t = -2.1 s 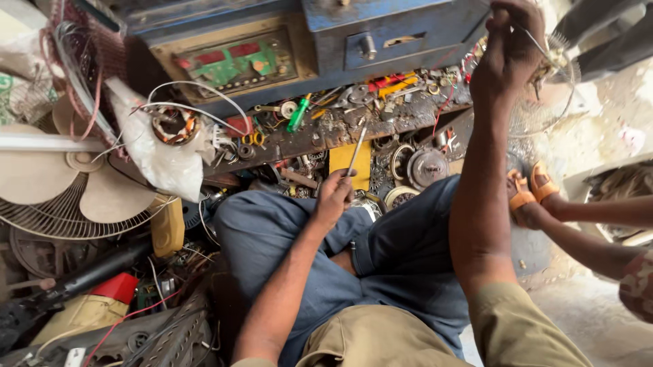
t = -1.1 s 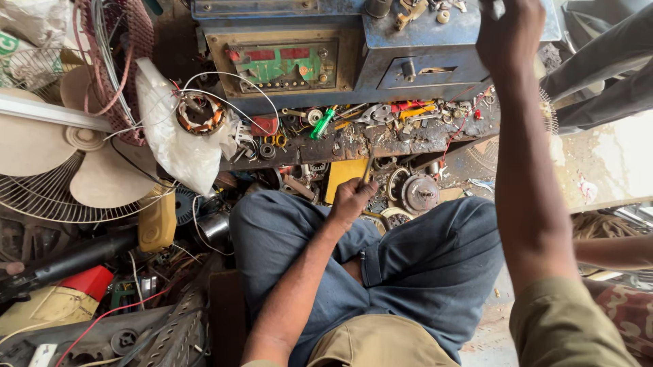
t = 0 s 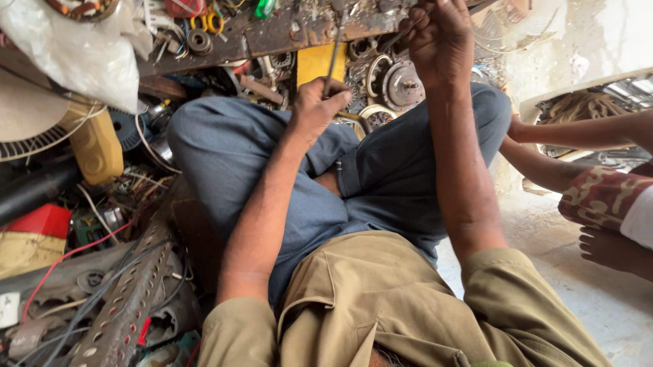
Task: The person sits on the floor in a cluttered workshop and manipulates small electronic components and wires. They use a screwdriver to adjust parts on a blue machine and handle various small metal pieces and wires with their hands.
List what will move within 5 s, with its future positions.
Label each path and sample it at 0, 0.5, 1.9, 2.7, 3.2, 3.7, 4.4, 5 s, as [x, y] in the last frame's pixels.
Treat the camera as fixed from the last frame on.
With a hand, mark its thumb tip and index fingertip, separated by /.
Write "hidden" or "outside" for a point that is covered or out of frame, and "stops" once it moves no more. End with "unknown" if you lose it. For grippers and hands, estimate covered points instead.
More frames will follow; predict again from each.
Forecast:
straight steel rod: [331, 69] [312, 74] [311, 80] [306, 86] [306, 99] [308, 114] hidden hidden
thin silver wire: hidden hidden [320, 59] [286, 71] [283, 84] [294, 64] [324, 68] [346, 85]
small metal bushing: hidden hidden [348, 74] [345, 68] [347, 65] [341, 69] [381, 52] [379, 58]
left hand: [349, 96]/[348, 92] [334, 90]/[332, 88] [337, 81]/[336, 78] [340, 78]/[338, 77] [333, 81]/[332, 79] [324, 86]/[327, 78] [323, 85]/[317, 65] [339, 92]/[337, 89]

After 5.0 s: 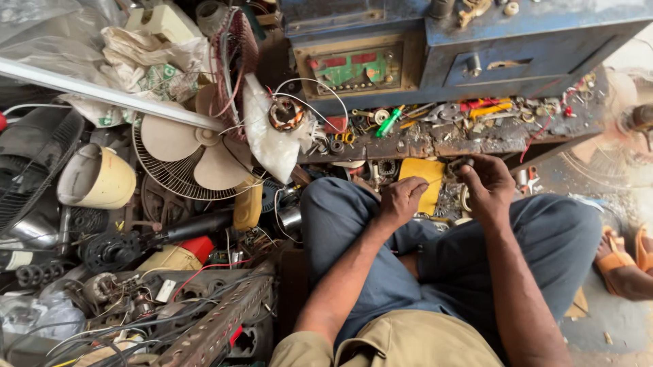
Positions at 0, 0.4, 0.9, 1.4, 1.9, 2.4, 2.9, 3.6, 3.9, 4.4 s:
thin silver wire: [431, 182] [430, 177] [428, 179] [431, 180] [428, 181] [435, 177] [425, 201] hidden hidden hidden
left hand: [424, 186]/[422, 184] [423, 181]/[424, 177] [424, 182]/[424, 178] [423, 183]/[422, 179] [422, 183]/[422, 178] [419, 175]/[421, 175] [404, 200]/[405, 197] [442, 287]/[447, 268] [443, 293]/[450, 281] [426, 290]/[421, 283]
right hand: [465, 168]/[471, 158] [468, 161]/[469, 152] [471, 163]/[459, 166] [473, 163]/[462, 165] [471, 178]/[462, 180] [475, 177]/[466, 179] [450, 196]/[439, 201] [467, 172]/[464, 178] [477, 169]/[472, 175] [488, 165]/[481, 170]

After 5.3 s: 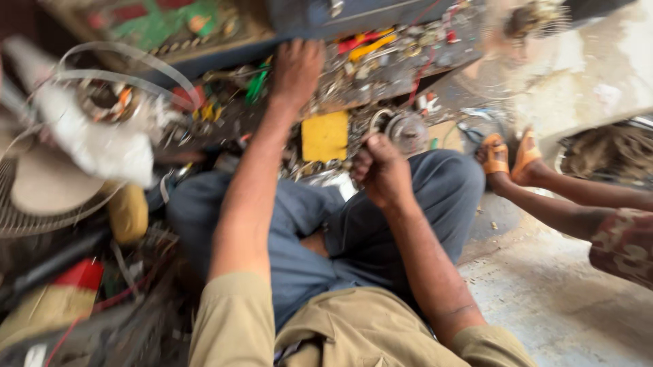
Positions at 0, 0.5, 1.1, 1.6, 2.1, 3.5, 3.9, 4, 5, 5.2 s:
thin silver wire: hidden [352, 213] [333, 187] [370, 222] [367, 237] hidden hidden hidden [332, 203] hidden
left hand: [316, 60]/[319, 46] [305, 57]/[303, 60] [336, 168]/[341, 174] [365, 219]/[358, 212] [366, 237]/[353, 225] [358, 235]/[346, 223] [360, 233]/[352, 219] [361, 231]/[352, 219] [369, 231]/[360, 216] [368, 230]/[356, 215]
right hand: [374, 139]/[368, 145] [368, 139]/[362, 145] [369, 150]/[357, 148] [395, 236]/[398, 241] [387, 250]/[386, 262] [366, 239]/[365, 247] [369, 235]/[371, 244] [369, 233]/[370, 241] [377, 233]/[380, 239] [377, 233]/[379, 236]

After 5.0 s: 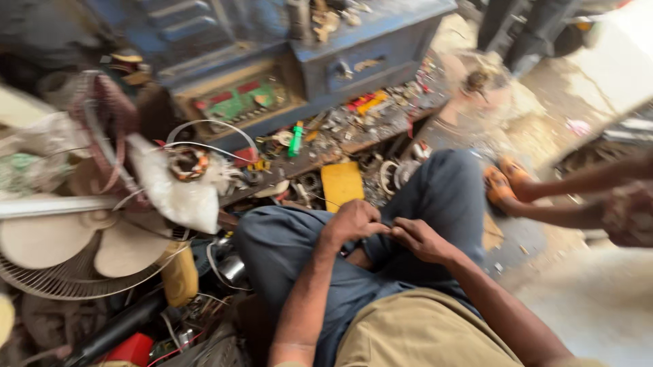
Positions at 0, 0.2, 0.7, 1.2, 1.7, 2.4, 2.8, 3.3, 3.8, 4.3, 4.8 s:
thin silver wire: [352, 213] hidden hidden hidden hidden hidden [320, 253] [315, 268] [346, 272] [403, 81] [371, 182]
left hand: [388, 232]/[378, 224] [387, 231]/[374, 223] [396, 238]/[378, 233] [383, 248]/[367, 244] [383, 260]/[365, 252] [381, 258]/[363, 254] [380, 275]/[361, 270] [375, 275]/[360, 276] [360, 278]/[349, 272] [253, 284]/[184, 215] [304, 249]/[247, 210]
right hand: [395, 230]/[399, 238] [395, 229]/[398, 234] [400, 235]/[395, 242] [392, 245]/[386, 258] [391, 255]/[393, 271] [387, 258]/[387, 269] [383, 278]/[386, 279] [378, 279]/[380, 276] [377, 278]/[380, 279] [417, 144]/[394, 150] [431, 108]/[395, 115]

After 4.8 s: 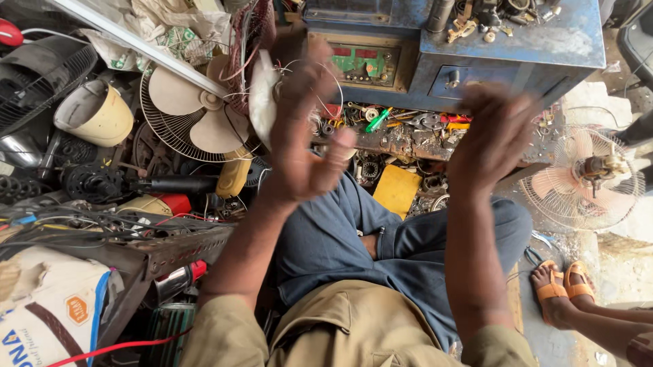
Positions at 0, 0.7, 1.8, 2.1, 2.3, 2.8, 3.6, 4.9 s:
thin silver wire: [422, 163] [352, 230] [350, 211] [345, 210] [343, 202] [342, 201] [345, 196] [333, 207]
left hand: [342, 138]/[325, 78] [378, 245]/[366, 237] [375, 233]/[358, 219] [370, 228]/[351, 215] [369, 223]/[351, 210] [369, 220]/[352, 210] [382, 228]/[357, 216] [375, 232]/[363, 231]
right hand: [509, 111]/[476, 108] [406, 257]/[398, 269] [409, 246]/[399, 257] [403, 243]/[400, 257] [400, 232]/[398, 247] [398, 232]/[393, 232] [398, 232]/[394, 243] [376, 241]/[372, 254]

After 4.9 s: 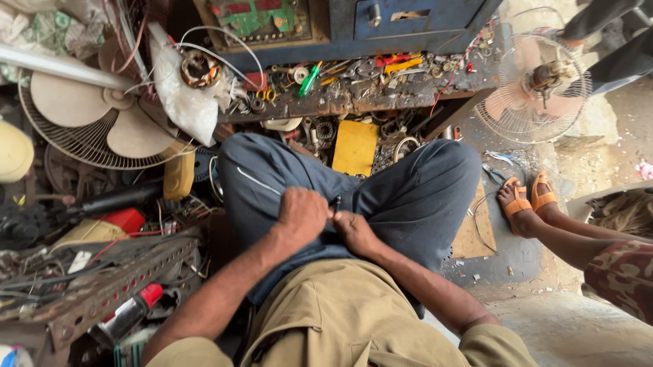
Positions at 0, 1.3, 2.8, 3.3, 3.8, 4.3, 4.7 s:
thin silver wire: [281, 195] [266, 200] hidden hidden [222, 155] [312, 189] [317, 189]
left hand: [330, 210]/[317, 213] [305, 185]/[300, 189] [281, 208]/[287, 190] [110, 152]/[83, 117] [197, 206]/[196, 185] [293, 211]/[298, 197] [297, 211]/[303, 197]
right hand: [335, 218]/[335, 230] [330, 177]/[326, 176] [361, 149]/[355, 154] [363, 139]/[361, 141] [355, 142]/[354, 145] [356, 148]/[348, 152] [353, 149]/[342, 155]

